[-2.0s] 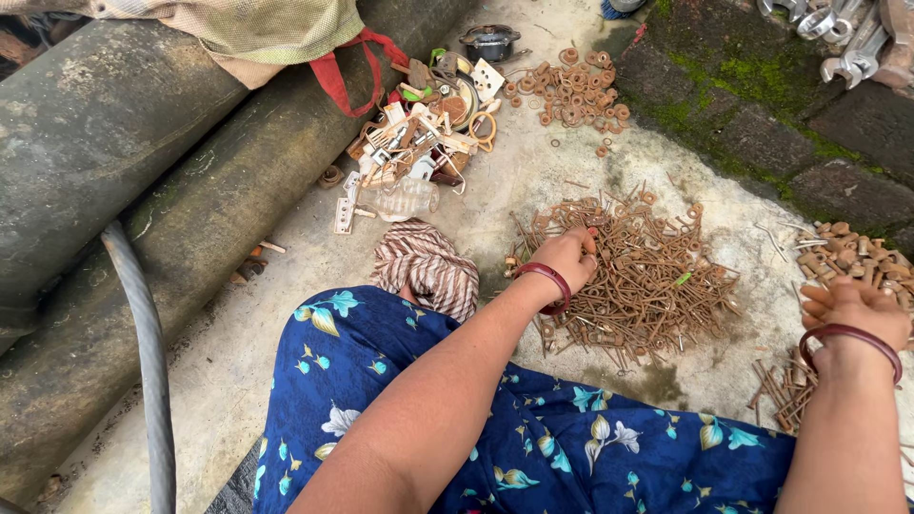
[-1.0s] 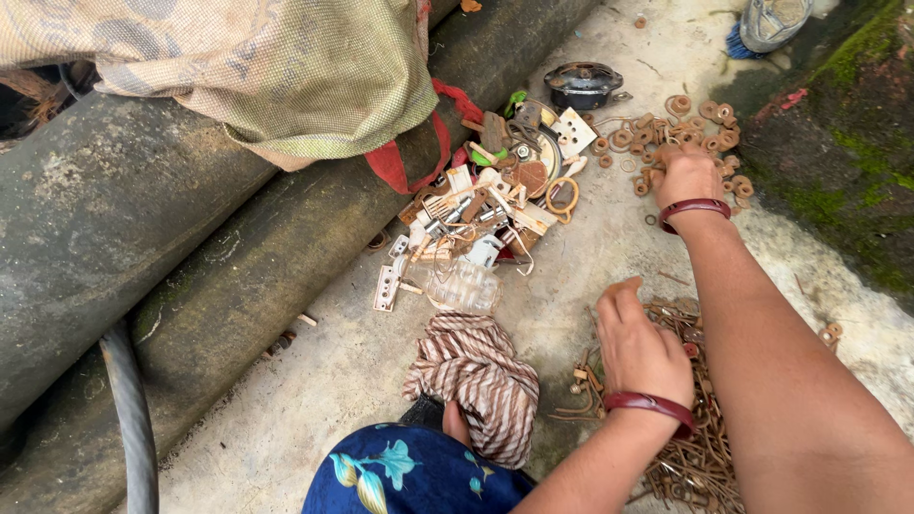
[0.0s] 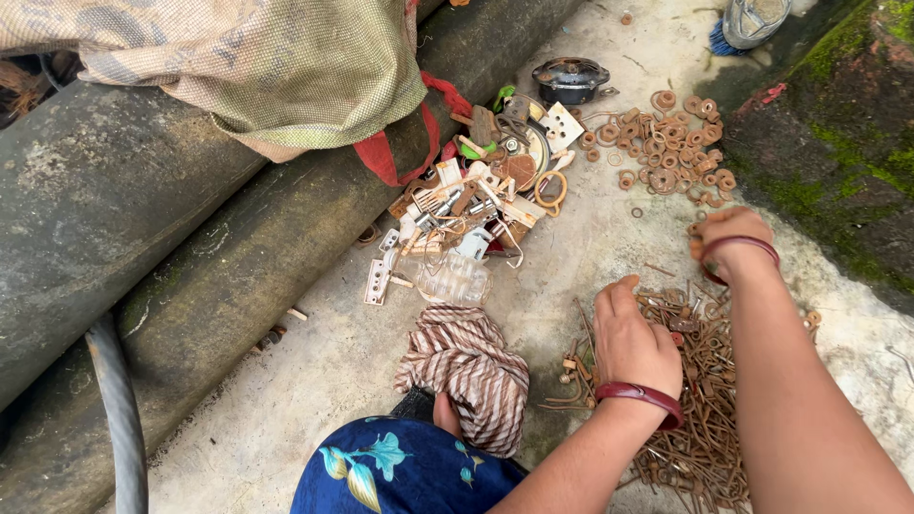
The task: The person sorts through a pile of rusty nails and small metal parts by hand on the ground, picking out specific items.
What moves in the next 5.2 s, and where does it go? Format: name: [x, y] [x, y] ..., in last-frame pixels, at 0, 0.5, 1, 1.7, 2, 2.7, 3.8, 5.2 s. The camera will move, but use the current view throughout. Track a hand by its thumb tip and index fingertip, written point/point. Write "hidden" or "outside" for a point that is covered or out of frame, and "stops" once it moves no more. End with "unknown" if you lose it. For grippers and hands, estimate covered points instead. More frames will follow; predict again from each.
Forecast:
pile of rusty nails: [691, 400] [691, 400] [691, 400] [691, 400] [701, 395] [713, 394] [699, 399] [698, 399]
left hand: [648, 327]/[629, 280] [648, 328]/[633, 282] [644, 327]/[630, 283] [638, 320]/[633, 290] [655, 376]/[670, 350] [657, 390]/[690, 377] [670, 392]/[678, 381] [669, 389]/[679, 381]
right hand: [701, 229]/[704, 223] [702, 188]/[712, 165] [649, 200]/[662, 176] [721, 248]/[715, 237] [701, 434]/[706, 381] [778, 429]/[774, 398] [791, 433]/[774, 420] [738, 412]/[740, 380]

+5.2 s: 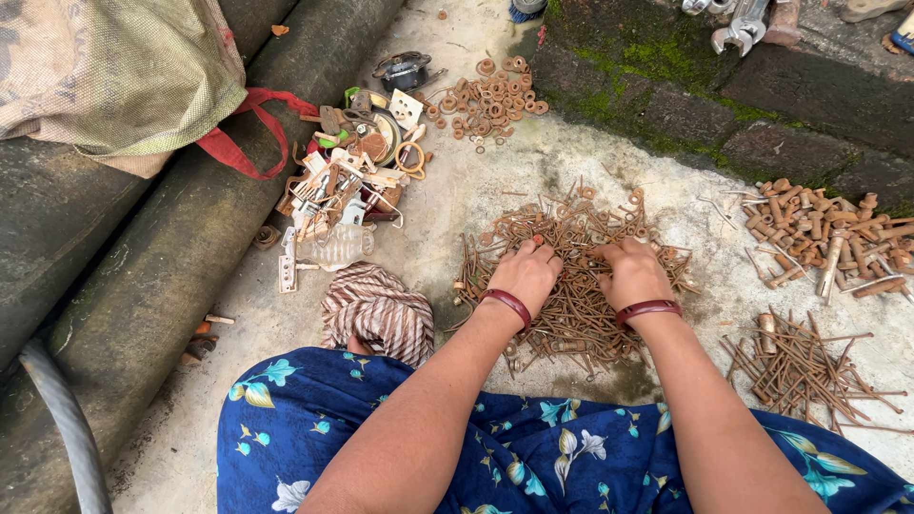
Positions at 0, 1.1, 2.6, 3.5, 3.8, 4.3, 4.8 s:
left hand: [542, 276]/[550, 268] [563, 264]/[566, 251] [540, 248]/[548, 245] [537, 246]/[548, 245] [553, 238]/[570, 255] [544, 231]/[558, 239] [518, 201]/[522, 202]
right hand: [604, 279]/[598, 253] [598, 268]/[595, 252] [643, 239]/[642, 233] [633, 260]/[638, 257] [579, 246]/[576, 241] [608, 227]/[620, 209] [566, 220]/[553, 227]

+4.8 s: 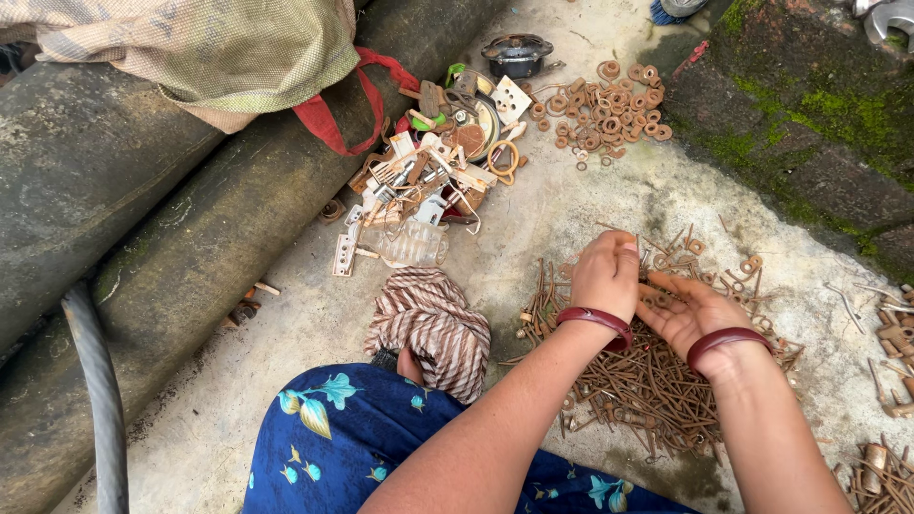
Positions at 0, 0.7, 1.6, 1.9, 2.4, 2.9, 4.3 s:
pile of rusty nails: [646, 350] [646, 350] [646, 350] [646, 350] [646, 350] [658, 346] [679, 345]
small rusty nut: hidden hidden hidden [713, 276] [708, 167] [666, 162] [666, 162]
left hand: [630, 242]/[630, 241] [633, 301]/[652, 287] [616, 293]/[627, 275] [610, 303]/[620, 285] [606, 301]/[610, 278] [606, 293]/[615, 270] [594, 298]/[611, 287]
right hand: [673, 272]/[651, 273] [773, 331]/[771, 319] [740, 285]/[742, 278] [709, 280]/[709, 272] [747, 184]/[754, 168] [651, 293]/[650, 253] [635, 343]/[671, 273]

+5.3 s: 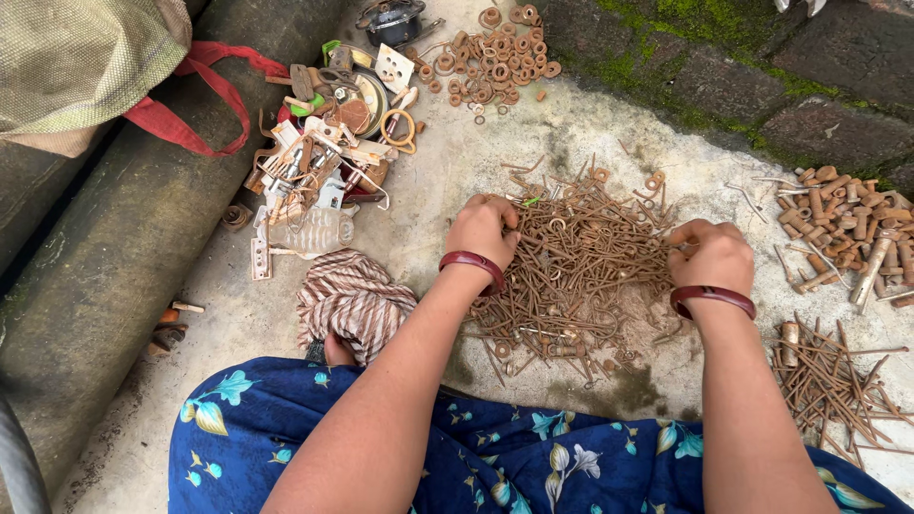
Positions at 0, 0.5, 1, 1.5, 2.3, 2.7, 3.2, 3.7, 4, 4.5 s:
pile of rusty nails: [574, 268] [574, 268] [574, 268] [574, 268] [581, 286] [585, 287] [578, 281] [582, 258] [577, 268] [590, 270]
left hand: [512, 237]/[508, 225] [575, 236]/[586, 212] [560, 261]/[571, 240] [550, 261]/[547, 240] [478, 251]/[471, 234] [488, 244]/[477, 243] [503, 268]/[498, 262] [487, 302]/[463, 275] [522, 263]/[531, 247] [484, 274]/[457, 251]
right hand: [677, 255]/[678, 239] [576, 276]/[575, 242] [850, 330]/[861, 315] [670, 285]/[702, 260] [655, 339]/[678, 317] [624, 290]/[638, 264] [591, 295]/[600, 269] [517, 344]/[506, 335] [574, 291]/[559, 283] [513, 391]/[508, 377]

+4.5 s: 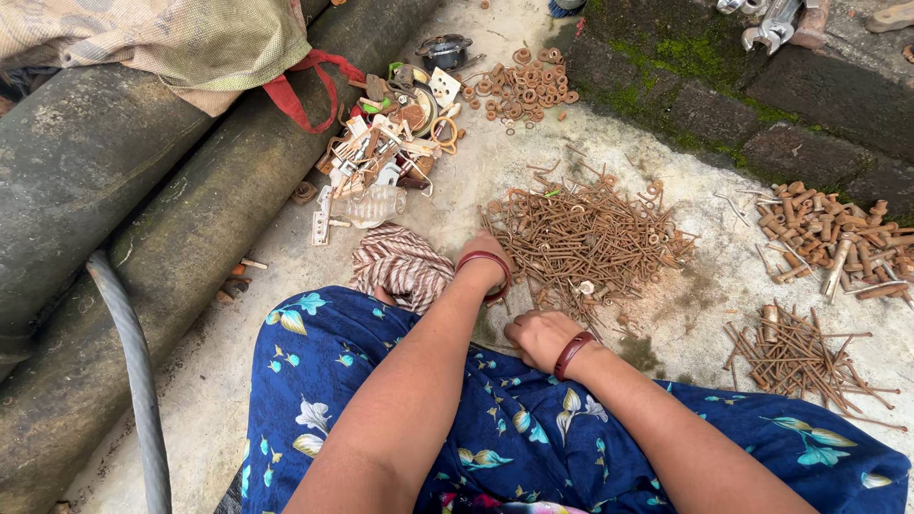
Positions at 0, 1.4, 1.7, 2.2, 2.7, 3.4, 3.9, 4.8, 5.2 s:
left hand: [504, 260]/[481, 242] [564, 265]/[584, 250] [568, 263]/[578, 262] [575, 218]/[572, 212] [572, 224]/[576, 209] [574, 240]/[587, 224] [565, 256]/[576, 241] [568, 239]/[573, 231] [567, 239]/[573, 233]
right hand: [526, 353]/[522, 341] [749, 277]/[758, 270] [817, 299]/[835, 291] [621, 271]/[618, 253] [641, 270]/[641, 256] [666, 281]/[680, 274] [664, 273]/[670, 262] [677, 229]/[667, 225] [640, 247]/[640, 241]

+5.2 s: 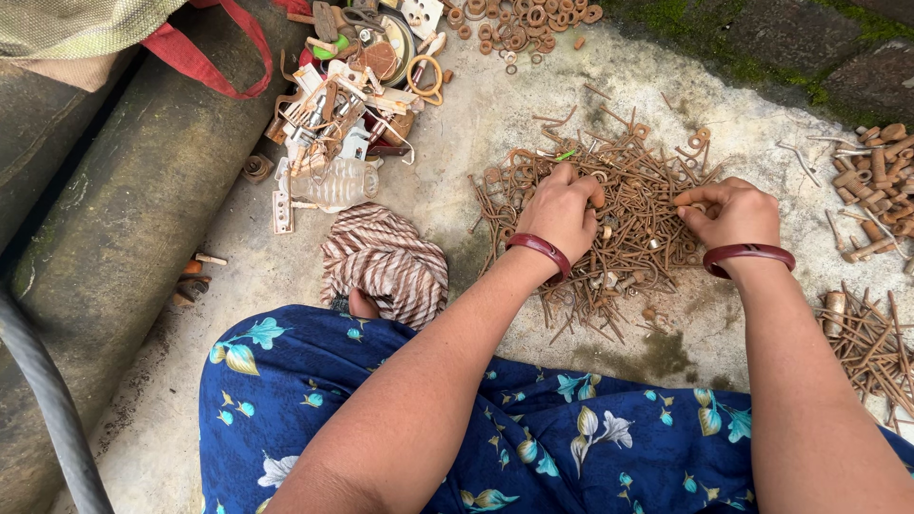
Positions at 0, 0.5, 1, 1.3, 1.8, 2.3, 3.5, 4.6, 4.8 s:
left hand: [585, 214]/[593, 205] [587, 213]/[594, 204] [591, 211]/[599, 202] [591, 212]/[598, 203] [592, 209]/[597, 202] [592, 203]/[598, 193] [539, 158]/[543, 130] [419, 120]/outside unknown
right hand: [679, 214]/[679, 206] [676, 224]/[683, 211] [756, 209]/[753, 206] [754, 233]/[757, 224] [687, 214]/[699, 207] [748, 199]/[756, 189] [627, 221]/[618, 217] [568, 140]/outside [582, 197]/outside

